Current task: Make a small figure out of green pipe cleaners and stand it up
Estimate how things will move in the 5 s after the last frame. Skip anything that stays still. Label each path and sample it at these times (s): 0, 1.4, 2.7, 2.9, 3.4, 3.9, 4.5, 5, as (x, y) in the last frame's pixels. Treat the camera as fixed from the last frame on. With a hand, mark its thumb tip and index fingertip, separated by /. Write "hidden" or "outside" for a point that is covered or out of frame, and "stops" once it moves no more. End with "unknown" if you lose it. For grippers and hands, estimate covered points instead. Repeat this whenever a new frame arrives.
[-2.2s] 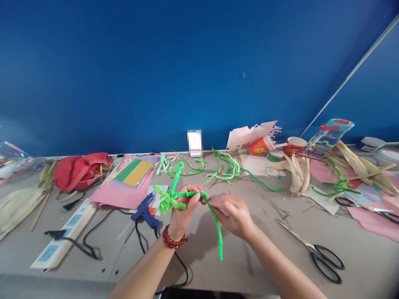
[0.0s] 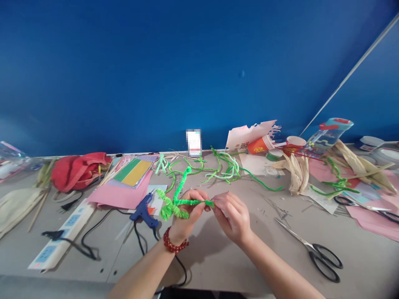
green pipe cleaner figure: (174, 203) (175, 204) (174, 208) (173, 212) (175, 221) (176, 218) (178, 217) (176, 208)
left hand: (205, 203)/(202, 206) (206, 199)/(205, 202) (205, 200)/(205, 202) (204, 200)/(204, 202) (204, 202)/(205, 202) (204, 199)/(204, 199) (206, 200)/(209, 203) (207, 199)/(206, 198)
right hand: (216, 207)/(210, 208) (212, 206)/(209, 204) (216, 201)/(211, 200) (211, 204)/(210, 205) (210, 202)/(211, 212) (213, 206)/(211, 202) (212, 200)/(214, 206) (218, 202)/(215, 201)

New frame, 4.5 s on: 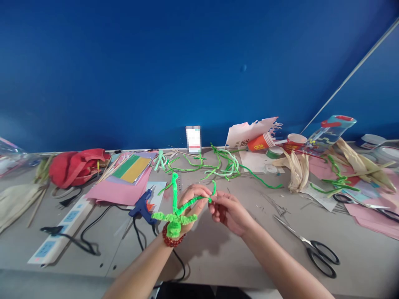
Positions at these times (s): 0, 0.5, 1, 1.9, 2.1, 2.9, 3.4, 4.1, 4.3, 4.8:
green pipe cleaner figure: (176, 214) (174, 205) (174, 206) (174, 211) (176, 212) (179, 217) (178, 216) (176, 202) stops
right hand: (211, 197)/(213, 203) (217, 199)/(214, 198) (213, 200)/(211, 199) (210, 203)/(207, 198) (210, 201)/(209, 199) (212, 199)/(215, 201) (214, 198)/(217, 202) (216, 206)/(209, 203) (212, 202)/(207, 197) (210, 201)/(208, 196)

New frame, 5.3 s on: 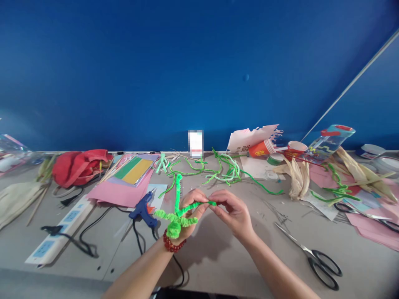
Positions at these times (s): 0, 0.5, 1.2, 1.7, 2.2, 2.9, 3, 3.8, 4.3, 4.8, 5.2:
green pipe cleaner figure: (178, 214) (179, 213) (177, 208) (178, 203) (180, 203) (182, 214) (183, 215) (183, 197) stops
right hand: (212, 206)/(210, 201) (213, 205)/(213, 202) (209, 208)/(209, 199) (209, 210)/(205, 200) (213, 210)/(208, 201) (211, 203)/(215, 207) (212, 203)/(216, 207) (217, 200)/(220, 204) (215, 202)/(220, 207) (215, 200)/(220, 206) (214, 199)/(216, 202)

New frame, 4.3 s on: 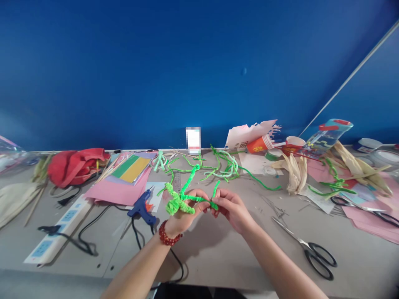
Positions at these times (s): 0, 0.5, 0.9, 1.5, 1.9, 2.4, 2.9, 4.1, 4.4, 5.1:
left hand: (211, 202)/(207, 203) (209, 201)/(207, 202) (208, 198)/(205, 201) (207, 196)/(204, 198) (207, 196)/(206, 199) (203, 195)/(201, 195) (205, 197)/(203, 198) (209, 199)/(208, 201) (206, 196)/(204, 199) (204, 196)/(203, 202)
right hand: (213, 199)/(218, 203) (213, 197)/(218, 202) (211, 195)/(214, 198) (210, 202)/(209, 200) (211, 200)/(212, 199) (208, 204)/(205, 197) (209, 204)/(206, 197) (213, 196)/(217, 201) (214, 197)/(215, 200) (215, 204)/(206, 202)

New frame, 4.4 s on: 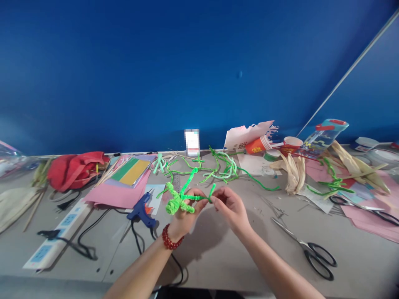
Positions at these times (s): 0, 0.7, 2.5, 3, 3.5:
green pipe cleaner figure: (181, 198) (179, 193) (181, 213) (178, 200) (180, 194)
right hand: (212, 198)/(214, 201) (214, 206)/(205, 203) (212, 204)/(212, 204) (209, 205)/(208, 196) (212, 203)/(202, 198)

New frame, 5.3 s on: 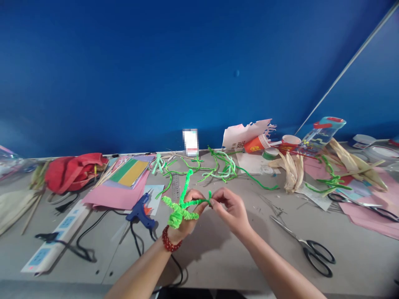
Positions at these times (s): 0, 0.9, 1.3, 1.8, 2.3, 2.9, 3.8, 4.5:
green pipe cleaner figure: (182, 207) (182, 191) (181, 189) (180, 190) (181, 202) (181, 207) (183, 193) (180, 196)
left hand: (209, 204)/(202, 202) (201, 198)/(202, 200) (202, 197)/(202, 199) (202, 197)/(201, 201) (203, 198)/(202, 202) (204, 200)/(206, 204) (201, 197)/(199, 199) unknown
right hand: (212, 201)/(214, 206) (213, 203)/(205, 204) (212, 202)/(205, 202) (208, 202)/(203, 197) (205, 203)/(205, 200) (207, 203)/(208, 203) (206, 205)/(204, 194) (206, 205)/(202, 196)

